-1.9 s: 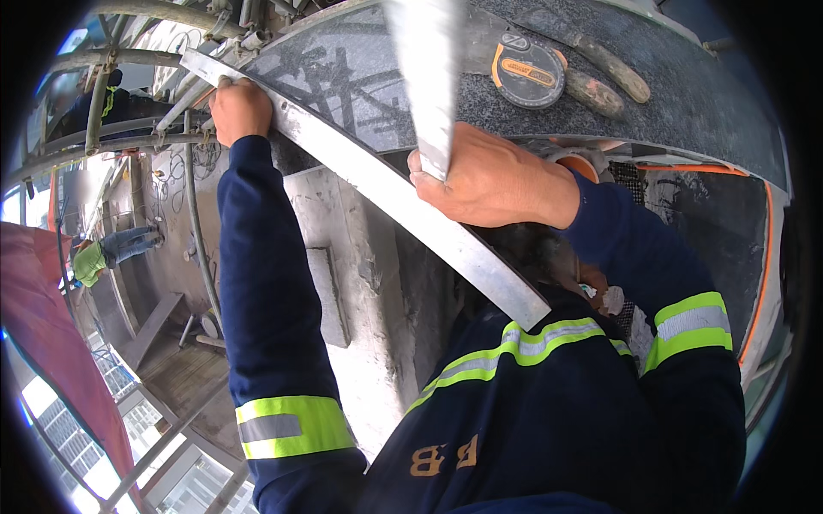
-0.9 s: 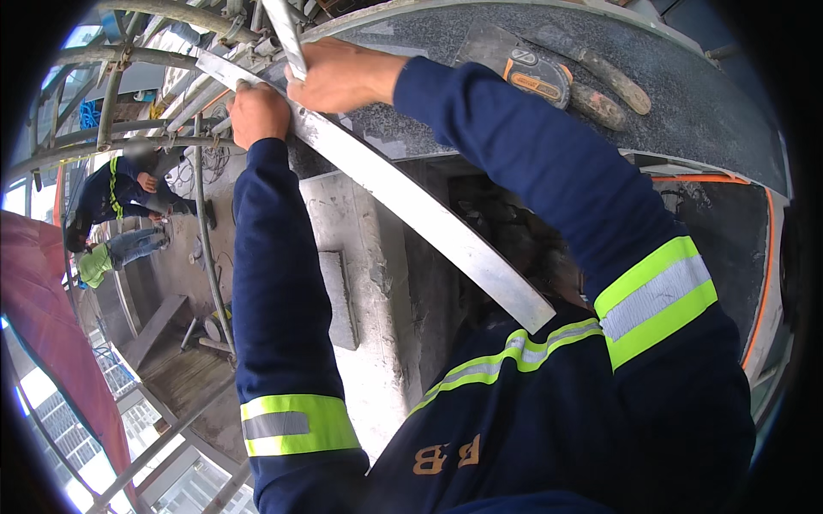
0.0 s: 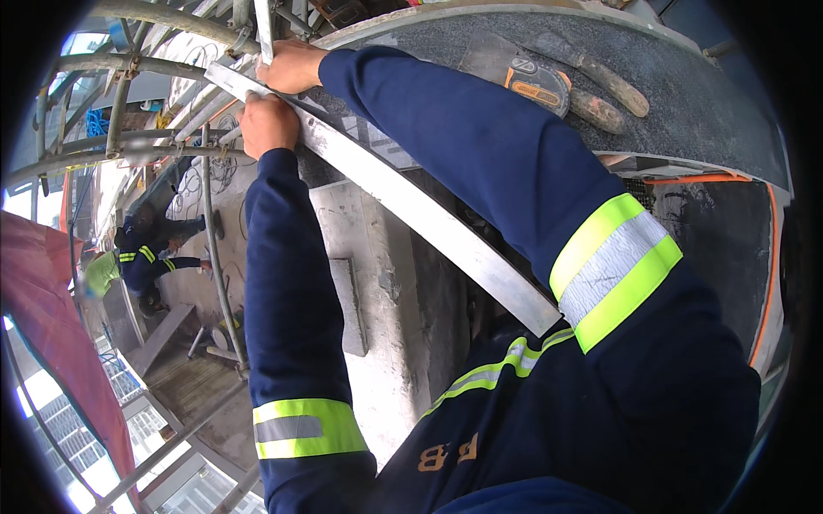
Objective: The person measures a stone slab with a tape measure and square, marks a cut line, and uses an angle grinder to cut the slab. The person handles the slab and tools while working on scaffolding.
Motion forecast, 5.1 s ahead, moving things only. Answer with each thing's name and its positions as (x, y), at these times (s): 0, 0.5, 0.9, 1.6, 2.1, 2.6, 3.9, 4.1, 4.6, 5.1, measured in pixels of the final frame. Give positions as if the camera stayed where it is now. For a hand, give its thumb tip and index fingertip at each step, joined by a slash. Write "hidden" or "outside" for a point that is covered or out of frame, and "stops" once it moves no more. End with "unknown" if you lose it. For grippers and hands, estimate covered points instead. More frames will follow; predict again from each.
long aluminium straightedge bar: (379, 181) (378, 190) (370, 181) (382, 188) (368, 176) (376, 172) (228, 258) (189, 370) (224, 332) (300, 294)
short pointed metal strip: (264, 26) (454, 87) (327, 32) (386, 59) (338, 38) (278, 33) (711, 292) (711, 278) (608, 243) (570, 225)
left hand: (272, 96)/(260, 97) (263, 100)/(254, 98) (267, 103)/(254, 102) (266, 98)/(254, 98) (266, 102)/(254, 101) (271, 93)/(260, 96) (99, 218)/(109, 208) (55, 324)/(62, 306) (190, 296)/(171, 283) (291, 263)/(278, 246)
right hand: (257, 69)/(267, 71) (424, 170)/(436, 172) (271, 76)/(276, 79) (350, 134)/(358, 131) (271, 70)/(278, 81) (263, 76)/(267, 73) (675, 238)/(661, 222) (657, 214)/(640, 192) (568, 178)/(561, 148) (554, 215)/(546, 180)

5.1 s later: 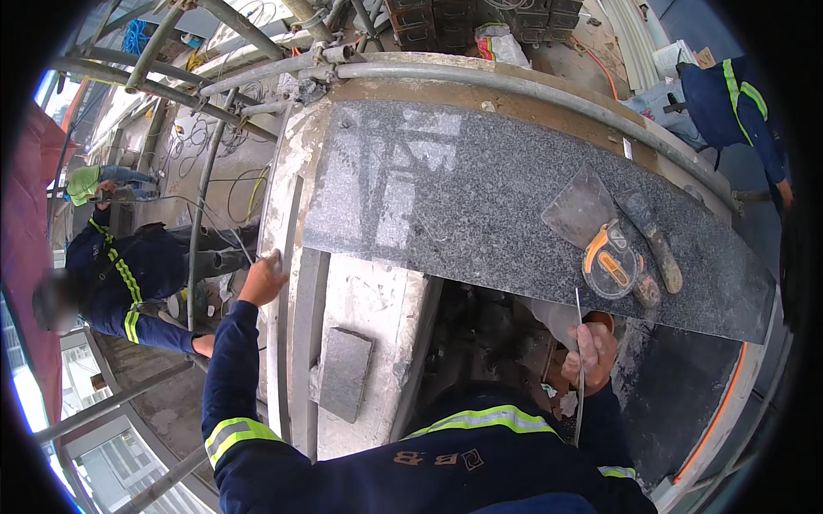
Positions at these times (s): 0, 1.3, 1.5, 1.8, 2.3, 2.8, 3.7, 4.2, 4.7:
long aluminium straightedge bar: (282, 308) (317, 260) stops
short pointed metal strip: (581, 369) (599, 355) (593, 357) (591, 361) (595, 363) (589, 368) (608, 380) (578, 352) (586, 358)
left hand: (284, 276)/(275, 252) (333, 269)/(324, 247) (333, 276)/(325, 250) (332, 281)/(323, 248) (287, 231)/(315, 214) (329, 120)/(352, 113) (344, 129)/(356, 113) (338, 114)/(346, 102) (336, 92)/(339, 93)
right hand: (571, 353)/(580, 326) (569, 353)/(569, 334) (567, 361)/(563, 346) (568, 364)/(561, 346) (579, 377)/(564, 358) (578, 384)/(562, 366) (587, 390)/(575, 378) (561, 333)/(553, 319) (567, 369)/(578, 348)

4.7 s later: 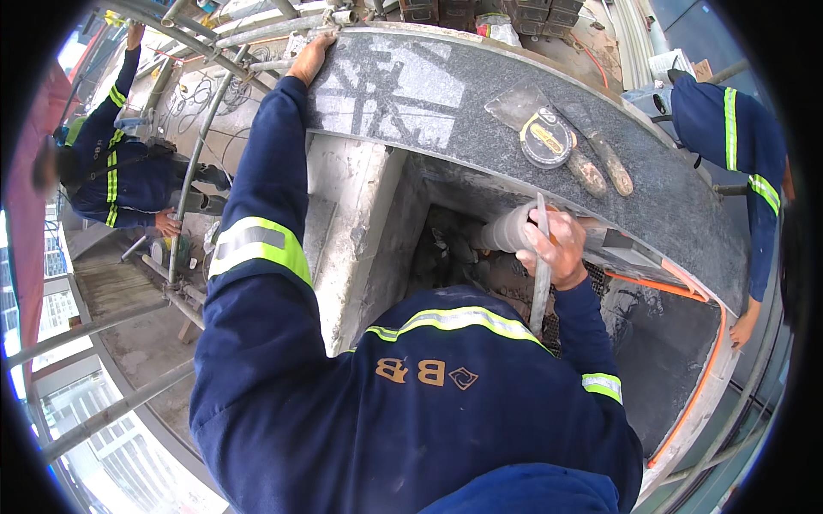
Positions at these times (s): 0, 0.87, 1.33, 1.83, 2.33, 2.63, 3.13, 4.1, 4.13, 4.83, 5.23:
short pointed metal strip: (543, 267) (697, 233) stops
corded angle grinder: hidden hidden hidden (242, 290) (252, 283) (235, 278) (145, 256) (464, 235) (460, 235) (472, 249) (440, 237)
left hand: (327, 42)/(329, 45) (215, 209)/(231, 202) (182, 244)/(215, 227) (232, 289)/(225, 294) (255, 270)/(234, 277) (241, 275)/(218, 270) (138, 280)/(141, 250) (368, 261)/(439, 227) (366, 259)/(437, 227) (398, 232)/(464, 219) (357, 230)/(414, 209)
right hand: (516, 254)/(524, 228) (722, 236)/(726, 220) (691, 194)/(703, 175) (644, 196)/(652, 170) (608, 234)/(603, 195) (558, 243)/(548, 215) (191, 311)/(149, 241) (500, 372)/(469, 314) (499, 374)/(467, 316) (501, 357)/(485, 322) (476, 345)/(460, 312)

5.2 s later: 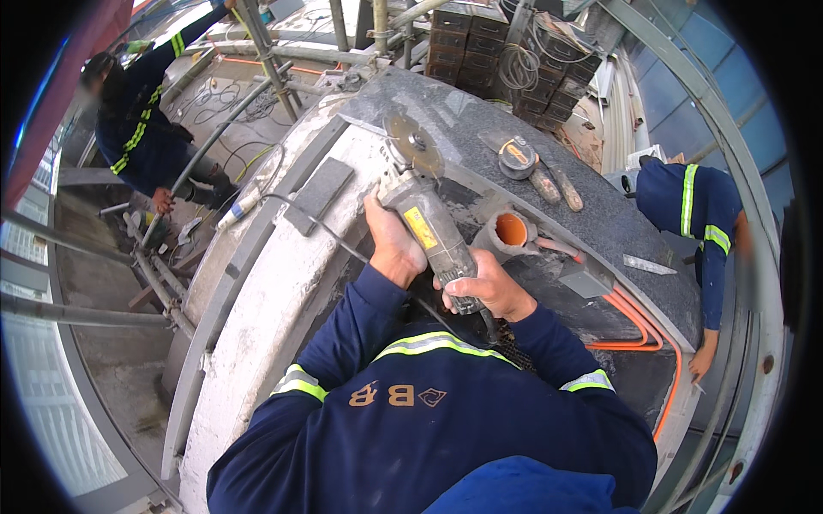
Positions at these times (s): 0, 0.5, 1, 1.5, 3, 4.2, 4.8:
corded angle grinder: (428, 221) (371, 163) (350, 169) (354, 181) (366, 93) stops
left hand: (372, 186)/(420, 180) (417, 185)/(421, 175) (391, 192)/(399, 186) (388, 207)/(402, 206) (359, 70)/(369, 86) (368, 73)/(375, 91) (368, 73)/(375, 90)
right hand: (449, 289)/(437, 268) (406, 218)/(406, 197) (386, 222)/(392, 205) (385, 240)/(394, 223) (363, 102)/(361, 104) (370, 97)/(366, 107) (368, 97)/(366, 105)

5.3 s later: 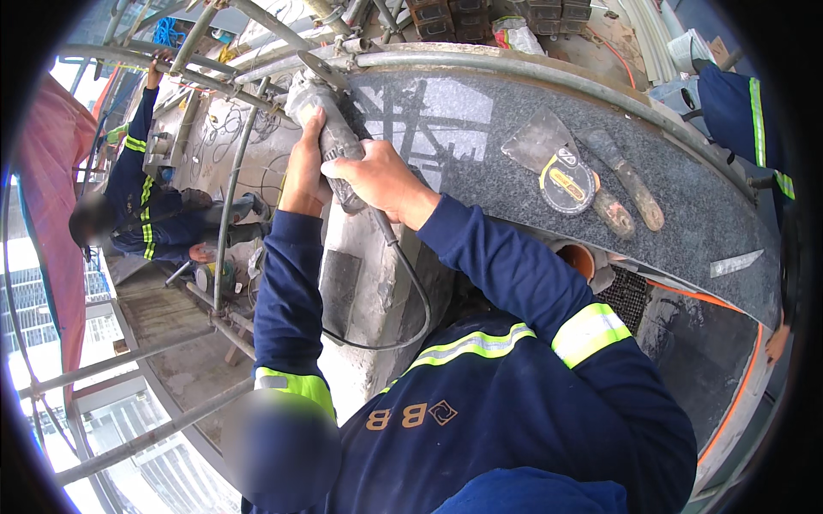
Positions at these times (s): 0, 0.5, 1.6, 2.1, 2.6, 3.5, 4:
right hand: (324, 164)/(332, 165) (324, 166)/(332, 169) (326, 174)/(326, 173) (323, 167)/(326, 178) (328, 170)/(330, 181) (331, 172)/(336, 186) (334, 178)/(337, 191)

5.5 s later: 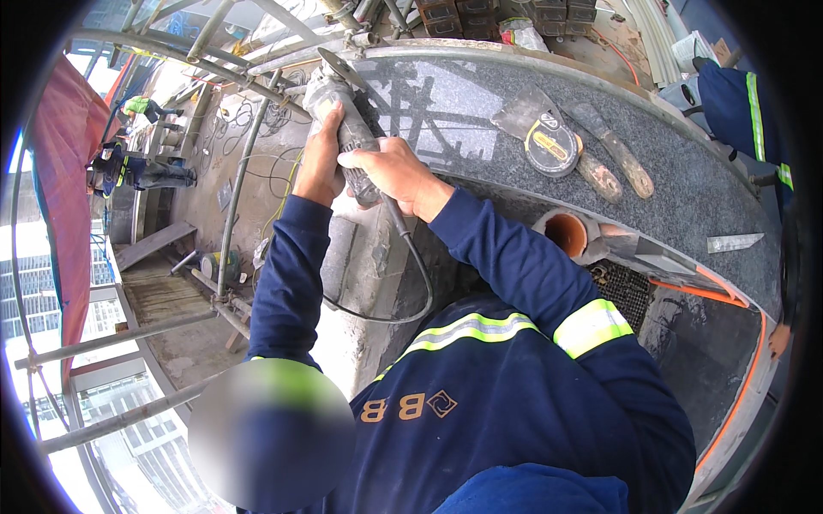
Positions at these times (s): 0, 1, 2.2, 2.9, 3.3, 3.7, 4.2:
corded angle grinder: (347, 131) (351, 137) (357, 148) (360, 153) stops
left hand: (336, 105)/(356, 113) (339, 111)/(359, 120) (345, 120)/(363, 130) (347, 125)/(363, 134) (349, 128)/(365, 137) stops
right hand: (343, 159)/(346, 169) (345, 163)/(347, 178) (352, 176)/(354, 190) (354, 183)/(358, 192) stops

